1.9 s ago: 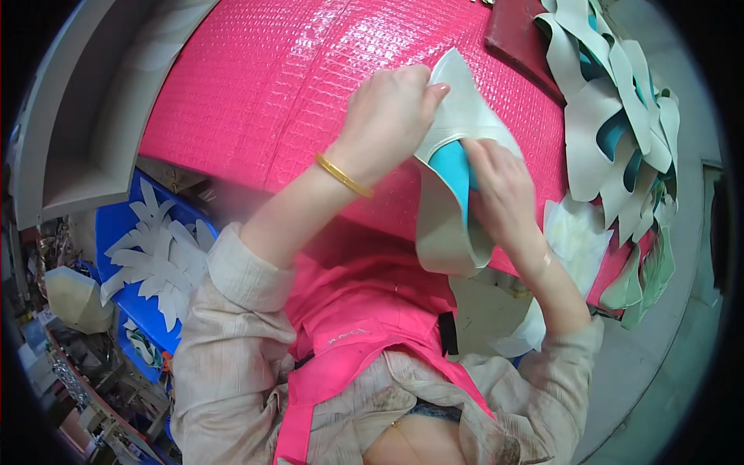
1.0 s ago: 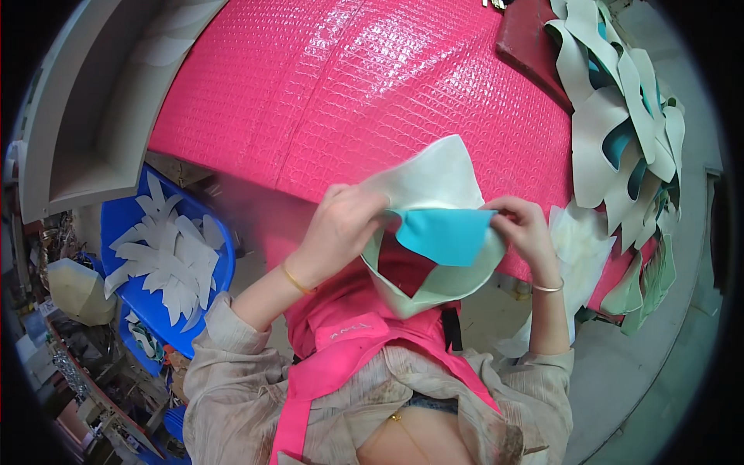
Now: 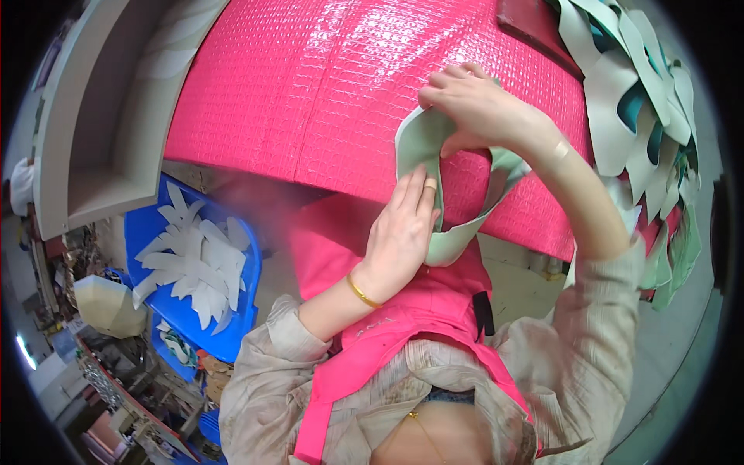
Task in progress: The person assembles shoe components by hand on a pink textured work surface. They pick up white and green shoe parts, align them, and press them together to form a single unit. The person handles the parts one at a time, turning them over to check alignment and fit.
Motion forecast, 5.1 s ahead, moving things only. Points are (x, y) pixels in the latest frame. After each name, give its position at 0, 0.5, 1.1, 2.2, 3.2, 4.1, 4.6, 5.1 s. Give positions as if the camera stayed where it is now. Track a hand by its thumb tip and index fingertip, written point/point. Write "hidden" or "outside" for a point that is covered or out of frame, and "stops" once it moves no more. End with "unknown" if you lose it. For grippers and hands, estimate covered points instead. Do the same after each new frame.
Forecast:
mint green shoe upper: (439, 157) (449, 174) (464, 171) (484, 153) (489, 167) (495, 162) (488, 168) (484, 176)
left hand: (434, 212)/(432, 179) (431, 204)/(430, 168) (439, 169)/(442, 139) (505, 225)/(503, 203) (476, 167)/(481, 139) (487, 160)/(486, 153) (541, 112)/(546, 102) (525, 134)/(521, 122)
right hand: (448, 132)/(431, 101) (431, 129)/(423, 115) (452, 122)/(441, 104) (483, 133)/(474, 117) (484, 125)/(480, 106) (517, 141)/(521, 123) (527, 156)/(519, 142) (511, 180)/(504, 158)

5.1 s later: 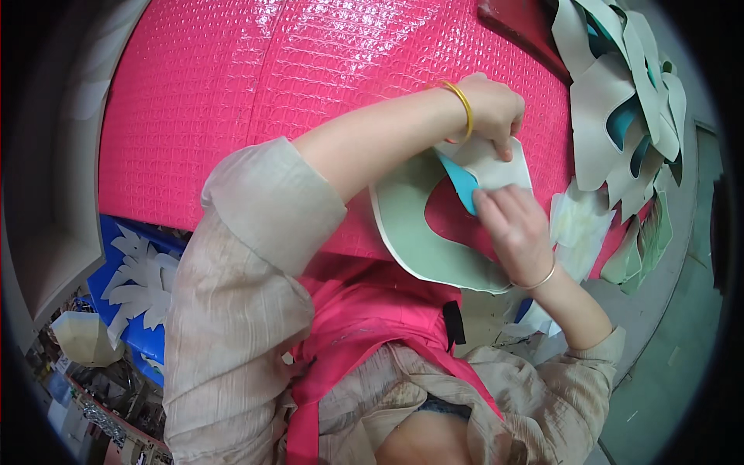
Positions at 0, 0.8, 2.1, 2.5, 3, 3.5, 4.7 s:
mint green shoe upper: (456, 203) (457, 205) (468, 207) (458, 209) (444, 189) (441, 205) (388, 132)
left hand: (503, 151)/(499, 134) (426, 195)/(437, 163) (461, 189)/(478, 169) (451, 193)/(475, 171) (426, 173)/(445, 140) (508, 296)/(480, 290) (330, 131)/(354, 110)
right hand: (487, 212)/(481, 190) (465, 138)/(482, 128) (501, 235)/(520, 184) (495, 238)/(469, 199) (457, 230)/(461, 168) (480, 153)/(471, 112) (415, 171)/(415, 133)

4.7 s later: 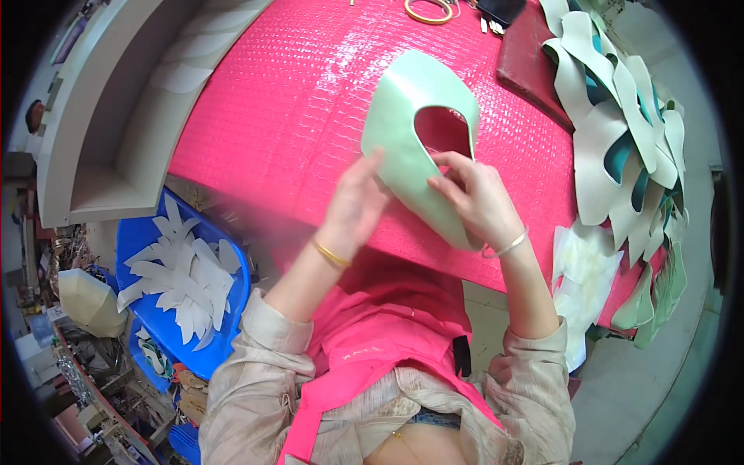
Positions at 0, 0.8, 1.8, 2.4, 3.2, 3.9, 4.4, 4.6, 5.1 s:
mint green shoe upper: (418, 139) (415, 140) (489, 184) (543, 248) (639, 299) stops
white shoe upper with teal lining: hidden hidden hidden hidden hidden hidden (516, 197) (420, 179) (400, 168)
left hand: (381, 140)/(399, 133) (384, 102)/(396, 109) (491, 215)/(486, 217) (460, 340)/(475, 323) (501, 284)/(506, 272) (612, 166)/(628, 150) (492, 105)/(503, 110) (396, 120)/(401, 103) (558, 215)/(573, 204)
right hand: (437, 180)/(439, 154) (395, 171)/(416, 187) (534, 149)/(518, 146) (597, 243)/(576, 214) (630, 294)/(629, 304) unknown

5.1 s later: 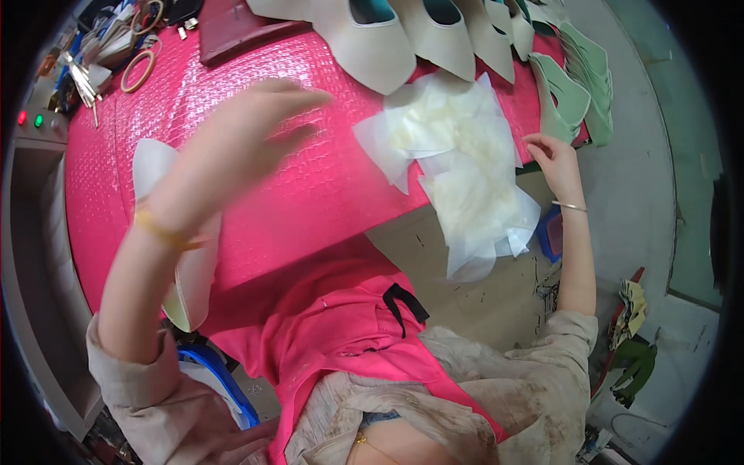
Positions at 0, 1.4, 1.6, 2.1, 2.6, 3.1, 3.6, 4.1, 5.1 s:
white shoe upper with teal lining: (180, 232) (180, 232) (180, 232) (180, 232) (180, 232) (180, 232) (191, 262) (199, 271) (201, 272)
translucent toe reinforcement sheet: hidden (476, 142) (475, 138) (485, 146) (624, 211) (321, 258) (198, 202) (186, 243) (184, 240)
left hand: (295, 134)/(313, 101) (479, 151)/(490, 84) (459, 159)/(471, 85) (466, 172)/(481, 106) (474, 115)/(468, 95) (306, 296)/(311, 276) (164, 241)/(150, 231) (166, 262)/(177, 263) (171, 258)/(175, 268)
right hand: (530, 146)/(527, 138) (504, 133)/(507, 130) (486, 125)/(488, 121) (504, 141)/(504, 130) (646, 213)/(643, 217) (370, 217)/(339, 202) (191, 182)/(186, 196) (188, 212)/(194, 210) (184, 214)/(195, 209)

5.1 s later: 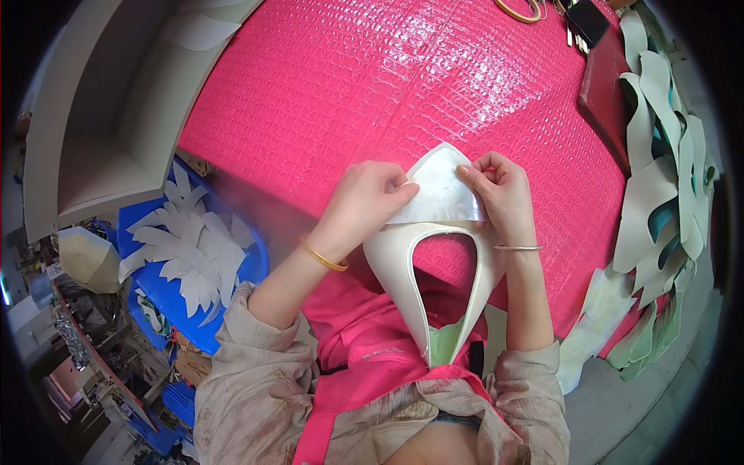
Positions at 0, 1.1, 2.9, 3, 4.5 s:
white shoe upper with teal lining: (439, 242) (446, 254) (501, 144) (502, 140) (636, 285)
translucent toe reinforcement sheet: (439, 189) (451, 197) (503, 86) (507, 85) (553, 353)
white notched heel reinforcement strip: hidden hidden (643, 283) (646, 281) (558, 316)
left hand: (412, 187)/(398, 194) (377, 246)/(411, 223) (475, 249)/(469, 199) (472, 245)/(463, 197) unknown
right hand: (461, 170)/(469, 176) (453, 259)/(444, 222) (646, 309)/(667, 256) (646, 304)/(666, 256) (668, 256)/(688, 255)

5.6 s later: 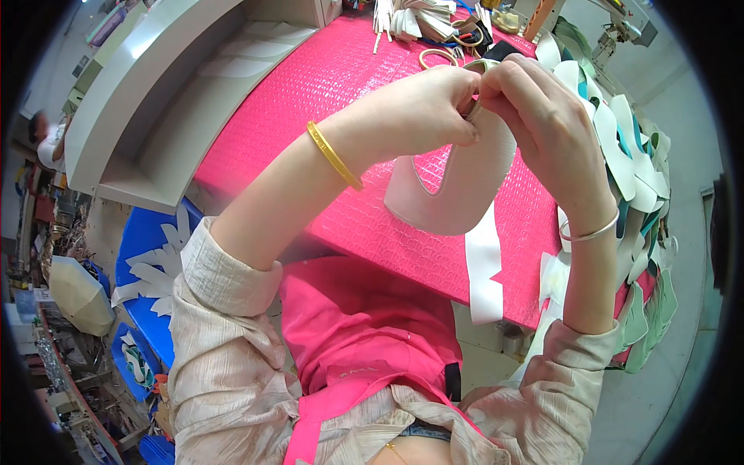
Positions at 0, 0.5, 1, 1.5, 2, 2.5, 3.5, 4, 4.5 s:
white shoe upper with teal lining: (456, 163) (410, 109) (371, 146) (373, 148) (422, 139) (411, 142) (412, 144) (435, 150) (442, 141)
translucent toe reinforcement sheet: (436, 215) (352, 153) (331, 133) (336, 132) (380, 122) hidden hidden (424, 206) (430, 196)
white notched heel reinforcement strip: (484, 262) (484, 262) (497, 260) (511, 258) (536, 191) (484, 148) (454, 115) (483, 102) (483, 92)
left hand: (469, 137)/(492, 124) (425, 98)/(428, 92) (459, 268)/(457, 231) (449, 161)/(421, 157) (429, 135)/(435, 163) (398, 127)/(436, 143) (438, 78)/(450, 97) (443, 20)/(478, 58) (486, 49)/(490, 54)
right hand: (494, 101)/(502, 88) (522, 172)/(536, 161) (490, 262)/(506, 233) (498, 266)/(506, 234) (525, 206)/(534, 168) (481, 167)/(489, 125) (442, 172)/(499, 125) (450, 167)/(489, 133) (427, 156)/(439, 134)

